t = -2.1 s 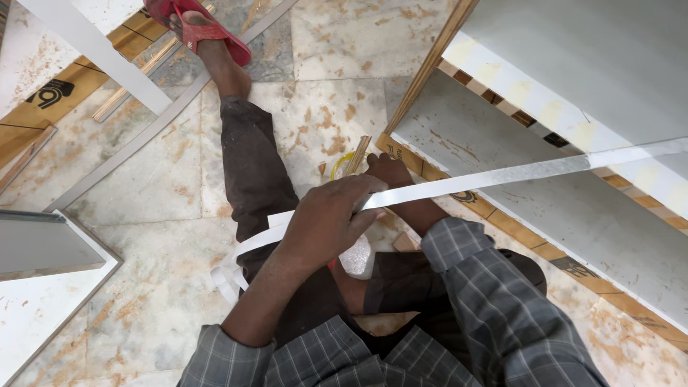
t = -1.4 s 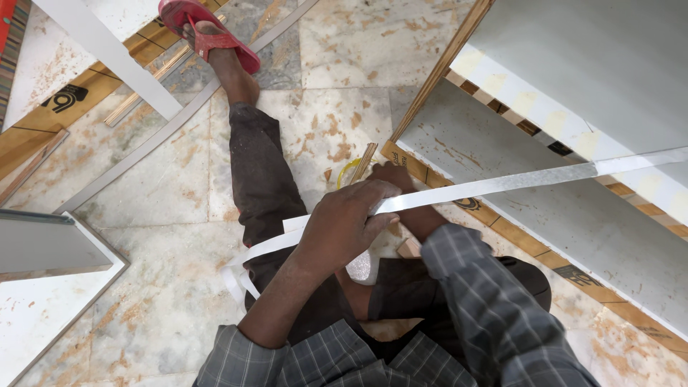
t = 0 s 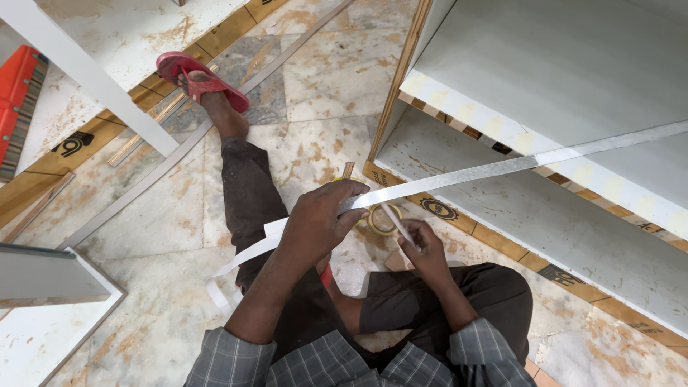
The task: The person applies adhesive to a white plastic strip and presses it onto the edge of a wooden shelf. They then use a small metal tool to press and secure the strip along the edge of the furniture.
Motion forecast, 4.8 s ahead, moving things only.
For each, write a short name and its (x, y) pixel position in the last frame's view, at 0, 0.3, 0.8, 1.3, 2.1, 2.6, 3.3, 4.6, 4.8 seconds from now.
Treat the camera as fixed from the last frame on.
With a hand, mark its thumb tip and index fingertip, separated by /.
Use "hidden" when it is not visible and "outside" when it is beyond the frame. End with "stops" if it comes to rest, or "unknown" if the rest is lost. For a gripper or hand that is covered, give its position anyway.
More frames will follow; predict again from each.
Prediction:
long white edge-banding strip: (478, 172) (483, 170) (507, 188) (501, 188) (499, 188) (501, 187) (504, 187) (498, 192) (497, 192)
flat glue spreader stick: (400, 227) (426, 251) (519, 233) (516, 205) (507, 236) (532, 223) (557, 214) (536, 231) (526, 219)
curled white peel-off film: (217, 277) (230, 270) hidden hidden hidden hidden hidden hidden hidden
left hand: (367, 213)/(363, 191) (367, 213)/(365, 190) (374, 252)/(372, 226) (377, 259)/(375, 235) stops
right hand: (401, 240)/(403, 223) (433, 273)/(423, 265) (504, 260)/(517, 238) (490, 231)/(513, 213) (506, 278)/(514, 251) (536, 262)/(540, 235) (558, 251)/(562, 226) (539, 268)/(543, 242) (533, 256)/(535, 227)

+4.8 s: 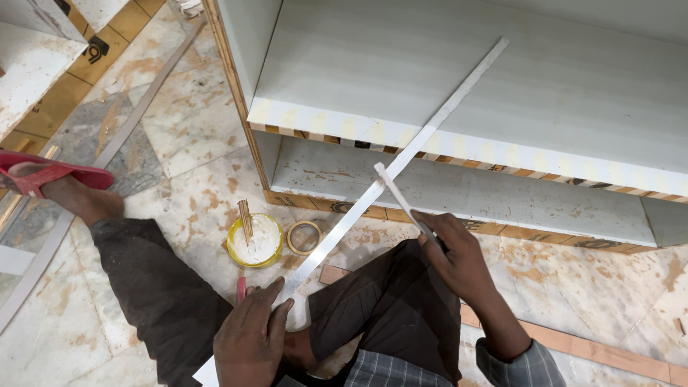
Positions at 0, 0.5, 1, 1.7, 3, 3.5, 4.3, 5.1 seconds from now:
long white edge-banding strip: (373, 192) (370, 193) (371, 194) (367, 199) (366, 199) (362, 189) (336, 192) (320, 197)
flat glue spreader stick: (406, 206) (382, 238) (383, 226) (397, 247) (374, 241) (369, 249) hidden hidden
left hand: (289, 304)/(278, 281) (290, 303)/(279, 280) (291, 301)/(281, 279) (289, 300)/(279, 280) (289, 301)/(280, 281) (279, 303)/(266, 285) (267, 272)/(252, 241) (265, 269)/(250, 243)
right hand: (422, 237)/(415, 211) (396, 275)/(394, 247) (405, 264)/(397, 235) (421, 287)/(414, 258) (404, 269)/(389, 245) (394, 282)/(384, 258) (285, 240)/(287, 236) (252, 259)/(250, 246)

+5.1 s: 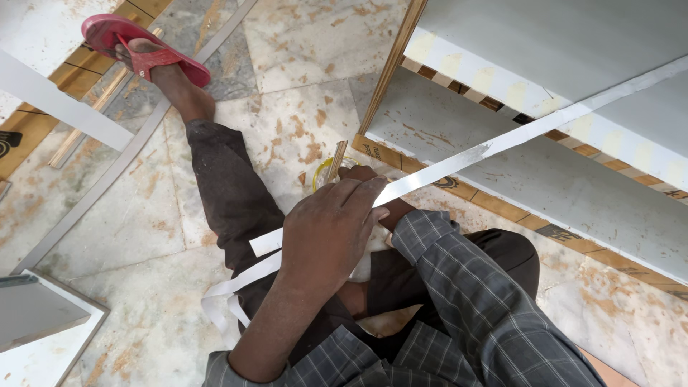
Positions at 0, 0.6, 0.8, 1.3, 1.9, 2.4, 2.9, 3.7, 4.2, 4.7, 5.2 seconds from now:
long white edge-banding strip: (478, 152) (499, 153) (510, 153) (548, 152) (548, 153) (538, 155) stops
flat glue spreader stick: hidden hidden (410, 207) (507, 211) (483, 217) (515, 209) (517, 197) (492, 209) (488, 209) (494, 209) (488, 207)
curled white peel-off film: (217, 293) (214, 312) (231, 313) (254, 350) (270, 352) (274, 352) hidden hidden hidden hidden hidden
left hand: (386, 212)/(377, 180) (395, 215)/(383, 182) (393, 216)/(388, 182) (400, 231)/(402, 200) (409, 234)/(411, 207) (404, 233)/(403, 208) stops
right hand: (335, 194)/(334, 180) (385, 188)/(385, 185) (432, 212)/(423, 208) (508, 267)/(511, 238) (482, 267)/(488, 235) (523, 261)/(520, 230) (524, 251)/(523, 221) (513, 254)/(506, 222) (480, 253)/(485, 226) (501, 260)/(503, 227) (487, 257)/(495, 225)

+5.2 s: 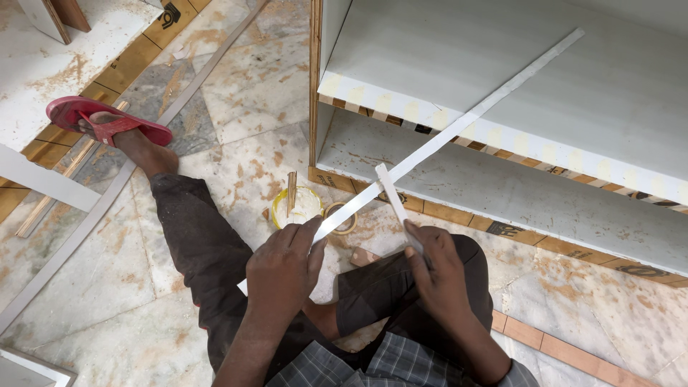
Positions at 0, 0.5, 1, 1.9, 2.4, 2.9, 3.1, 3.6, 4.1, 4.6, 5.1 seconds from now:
long white edge-banding strip: (416, 157) (417, 156) (411, 155) (380, 152) (389, 151) (401, 150) (405, 152) (413, 151) (409, 148) (413, 151) (416, 147)
flat glue spreader stick: (399, 209) (415, 219) (378, 247) hidden hidden (365, 236) (388, 246) (384, 222) (374, 230) (390, 210) (390, 203)
left hand: (324, 241)/(317, 218) (318, 243)/(313, 218) (314, 240)/(310, 214) (293, 225)/(296, 197) (297, 224)/(295, 196) (299, 229)/(294, 201) (299, 232)/(292, 204) (306, 240)/(301, 214) stops
right hand: (407, 252)/(407, 223) (432, 267)/(426, 238) (415, 283)/(401, 258) (299, 228)/(297, 211) (299, 218)/(303, 219) (381, 241)/(374, 240) (417, 262)/(404, 252) (385, 256)/(389, 235) (383, 270)/(380, 243) (400, 254)/(397, 228) (402, 245)/(399, 219)

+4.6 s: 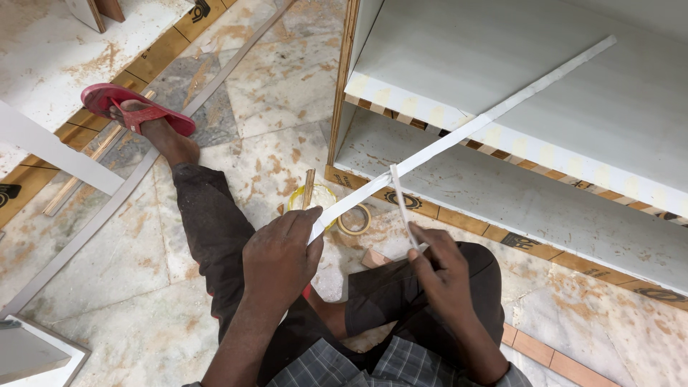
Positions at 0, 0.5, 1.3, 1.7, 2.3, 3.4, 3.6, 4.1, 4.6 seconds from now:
flat glue spreader stick: (404, 210) (405, 203) (370, 245) (380, 223) (385, 218) (376, 255) (387, 237) (359, 235) (354, 235)
left hand: (317, 235)/(316, 210) (317, 234)/(316, 211) (315, 233)/(313, 210) (318, 237)/(316, 213) (320, 236)/(314, 213) (314, 238)/(311, 213) (315, 240)/(314, 214) (316, 239)/(307, 219) (318, 240)/(306, 221)
right hand: (412, 255)/(410, 228) (414, 246)/(412, 220) (386, 283)/(384, 255) (390, 262)/(388, 234) (393, 263)/(393, 237) (386, 296)/(383, 268) (397, 279)/(398, 251) (379, 278)/(372, 250) (366, 279)/(363, 250)

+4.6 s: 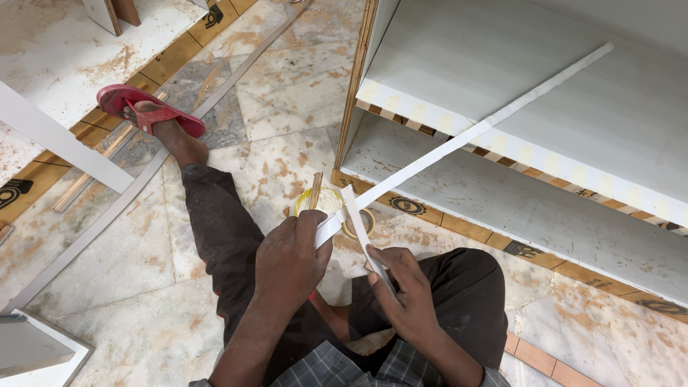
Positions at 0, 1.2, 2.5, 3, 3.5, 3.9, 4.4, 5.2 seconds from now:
flat glue spreader stick: (362, 234) (357, 236) (390, 243) (441, 217) (431, 192) (435, 187) (427, 191) (373, 237)
curled white peel-off film: hidden hidden hidden hidden hidden (275, 318) (143, 348) (151, 353)
left hand: (327, 237)/(317, 219) (329, 235)/(317, 218) (330, 233)/(319, 217) (336, 231)/(322, 218) (344, 235)/(328, 226) (278, 263)/(278, 249) (240, 303)/(205, 267) (300, 241)/(292, 219)
right hand: (373, 278)/(370, 249) (372, 279)/(367, 251) (397, 280)/(398, 252) (413, 243)/(419, 229) (404, 194)/(412, 194) (411, 187)/(418, 191) (411, 187)/(416, 191) (383, 262)/(386, 235)

